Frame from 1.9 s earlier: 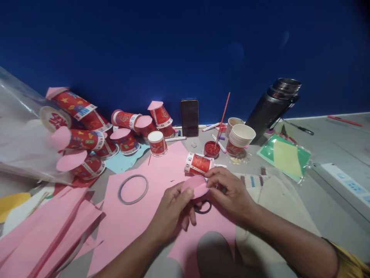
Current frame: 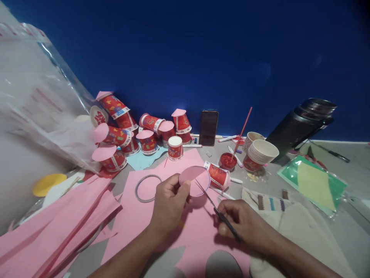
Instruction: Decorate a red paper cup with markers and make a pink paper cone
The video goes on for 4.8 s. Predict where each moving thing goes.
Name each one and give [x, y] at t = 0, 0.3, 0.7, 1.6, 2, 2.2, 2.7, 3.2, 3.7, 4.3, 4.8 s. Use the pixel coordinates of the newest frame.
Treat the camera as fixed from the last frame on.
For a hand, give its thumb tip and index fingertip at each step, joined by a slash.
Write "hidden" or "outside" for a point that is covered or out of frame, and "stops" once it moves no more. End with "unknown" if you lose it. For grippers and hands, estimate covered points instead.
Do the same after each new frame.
pink paper circle: [194, 181] [193, 181] [193, 182] [192, 185] [191, 187] [190, 187] [188, 184] [200, 188] [209, 197] [211, 211] [211, 216]
black-handled scissors: [216, 210] [216, 210] [216, 212] [216, 214] [217, 213] [217, 211] [218, 207] [215, 214] [220, 220] [226, 229] [226, 229]
left hand: [191, 182]/[187, 195] [189, 183]/[185, 196] [191, 183]/[186, 191] [193, 184]/[191, 191] [191, 190]/[184, 203] [190, 190]/[181, 206] [189, 184]/[184, 195] [202, 186]/[196, 196] [214, 199]/[209, 194] [214, 200]/[207, 202] [210, 204]/[205, 209]
right hand: [216, 233]/[223, 228] [213, 231]/[224, 228] [211, 233]/[226, 231] [210, 235]/[228, 230] [212, 231]/[229, 228] [211, 228]/[226, 228] [213, 219]/[228, 222] [223, 223]/[225, 222] [211, 220]/[213, 215] [218, 215]/[224, 215] [218, 207]/[222, 214]

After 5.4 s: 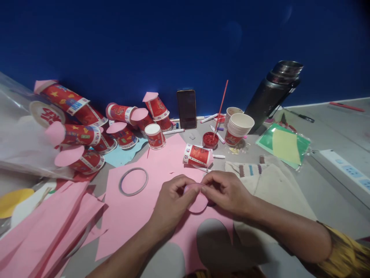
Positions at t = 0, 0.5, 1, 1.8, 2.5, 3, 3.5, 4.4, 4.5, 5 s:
pink paper circle: [197, 198] [196, 196] [196, 195] [193, 190] [197, 188] [199, 194] [201, 198] [196, 184] [194, 183] [189, 191]
left hand: [198, 186]/[200, 192] [196, 185]/[199, 189] [198, 183]/[199, 186] [194, 181]/[195, 183] [195, 179]/[193, 183] [199, 184]/[198, 188] [199, 185]/[196, 195] [194, 178]/[187, 188] [192, 176]/[186, 186] [197, 187]/[195, 180]
right hand: [200, 187]/[202, 191] [200, 186]/[204, 191] [201, 184]/[204, 188] [200, 186]/[203, 187] [205, 179]/[206, 184] [202, 184]/[206, 190] [204, 185]/[206, 192] [209, 186]/[204, 186] [205, 191]/[201, 191] [195, 204]/[199, 201]

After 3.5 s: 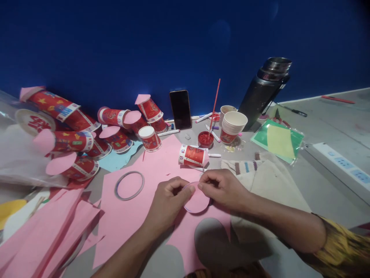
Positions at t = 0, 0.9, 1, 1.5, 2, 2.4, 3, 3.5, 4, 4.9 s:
pink paper circle: [197, 198] [192, 185] [189, 184] [185, 193] [191, 219] [197, 227] [172, 194] [168, 189] [169, 186] [169, 186]
black-handled scissors: [206, 201] [206, 201] [206, 200] [202, 196] [200, 193] [198, 191] [212, 182] [205, 178] [215, 181] [215, 181]
left hand: [194, 186]/[192, 196] [189, 180]/[183, 189] [187, 177]/[181, 188] [192, 189]/[190, 181] [197, 189]/[190, 182] [199, 221]/[202, 204] [168, 184]/[170, 187] [173, 204]/[177, 203] [169, 199]/[170, 209] [168, 197]/[168, 207]
right hand: [200, 185]/[202, 192] [205, 186]/[199, 187] [201, 191]/[197, 192] [192, 205]/[195, 202] [193, 199]/[190, 196] [203, 191]/[208, 191] [224, 188]/[224, 187] [210, 199]/[215, 197] [223, 143]/[226, 150] [206, 169]/[208, 148]

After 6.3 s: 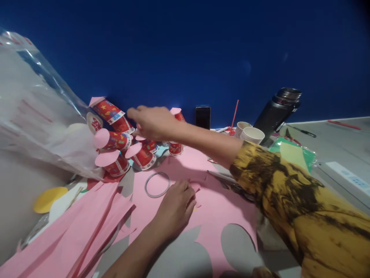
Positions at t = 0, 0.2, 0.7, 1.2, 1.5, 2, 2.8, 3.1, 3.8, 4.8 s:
pink paper circle: [194, 188] [195, 188] [195, 187] [195, 186] [195, 186] [195, 187] [196, 191] [198, 198] stops
white glue stick: hidden [219, 158] [219, 158] [216, 159] [213, 161] [219, 163] [208, 177] [204, 184] [202, 188] [204, 189]
left hand: [193, 198]/[193, 206] [194, 198]/[193, 206] [191, 196]/[193, 203] [192, 196]/[194, 204] [193, 196]/[194, 205] [193, 197]/[193, 204] [198, 198]/[196, 187] [199, 193]/[198, 188] [198, 195]/[198, 191] [199, 195]/[198, 192]
right hand: [135, 132]/[133, 120] [182, 117]/[186, 117] [247, 165]/[248, 168] [222, 161]/[224, 160] [216, 165]/[219, 162] [220, 167]/[216, 165] [213, 178]/[213, 172] [210, 188]/[210, 182] [209, 184]/[215, 195] [208, 193]/[206, 190]

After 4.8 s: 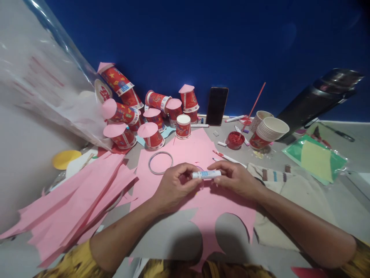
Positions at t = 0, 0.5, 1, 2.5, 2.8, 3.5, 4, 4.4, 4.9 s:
white glue stick: [206, 175] [222, 161] [220, 163] [202, 169] [203, 167] [203, 170] [205, 170] [226, 162] [225, 165]
left hand: [200, 180]/[199, 177] [191, 181]/[196, 176] [194, 182]/[199, 186] [193, 186]/[196, 188] [193, 185]/[195, 189] [194, 185]/[196, 189] [192, 184]/[196, 189] [192, 183]/[196, 184] [191, 179]/[197, 171]
right hand: [210, 179]/[208, 176] [222, 160]/[222, 160] [219, 163]/[218, 160] [199, 174]/[202, 173] [199, 172]/[202, 171] [200, 173]/[202, 172] [203, 174]/[203, 173] [226, 164]/[222, 159] [231, 169]/[228, 164]

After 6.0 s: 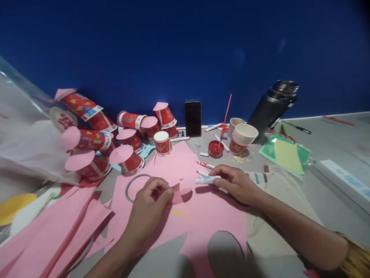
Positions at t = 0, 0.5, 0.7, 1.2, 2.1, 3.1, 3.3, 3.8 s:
pink paper circle: [178, 195] [194, 199] [204, 195] [203, 197] [203, 204] [205, 211] [204, 212] [204, 202]
white glue stick: [207, 180] hidden hidden hidden [203, 187] stops
left hand: [171, 191]/[168, 196] [188, 188]/[179, 195] [197, 186]/[190, 191] [200, 187]/[194, 192] [199, 191]/[195, 197] [202, 196]/[199, 206] [198, 196]/[198, 206] [203, 196]/[203, 195]
right hand: [210, 180]/[209, 180] [206, 190]/[205, 190] [212, 185]/[214, 190] [211, 186]/[214, 192] [206, 191]/[207, 191] [205, 196]/[208, 202] [206, 197]/[208, 202] [209, 193]/[212, 199]

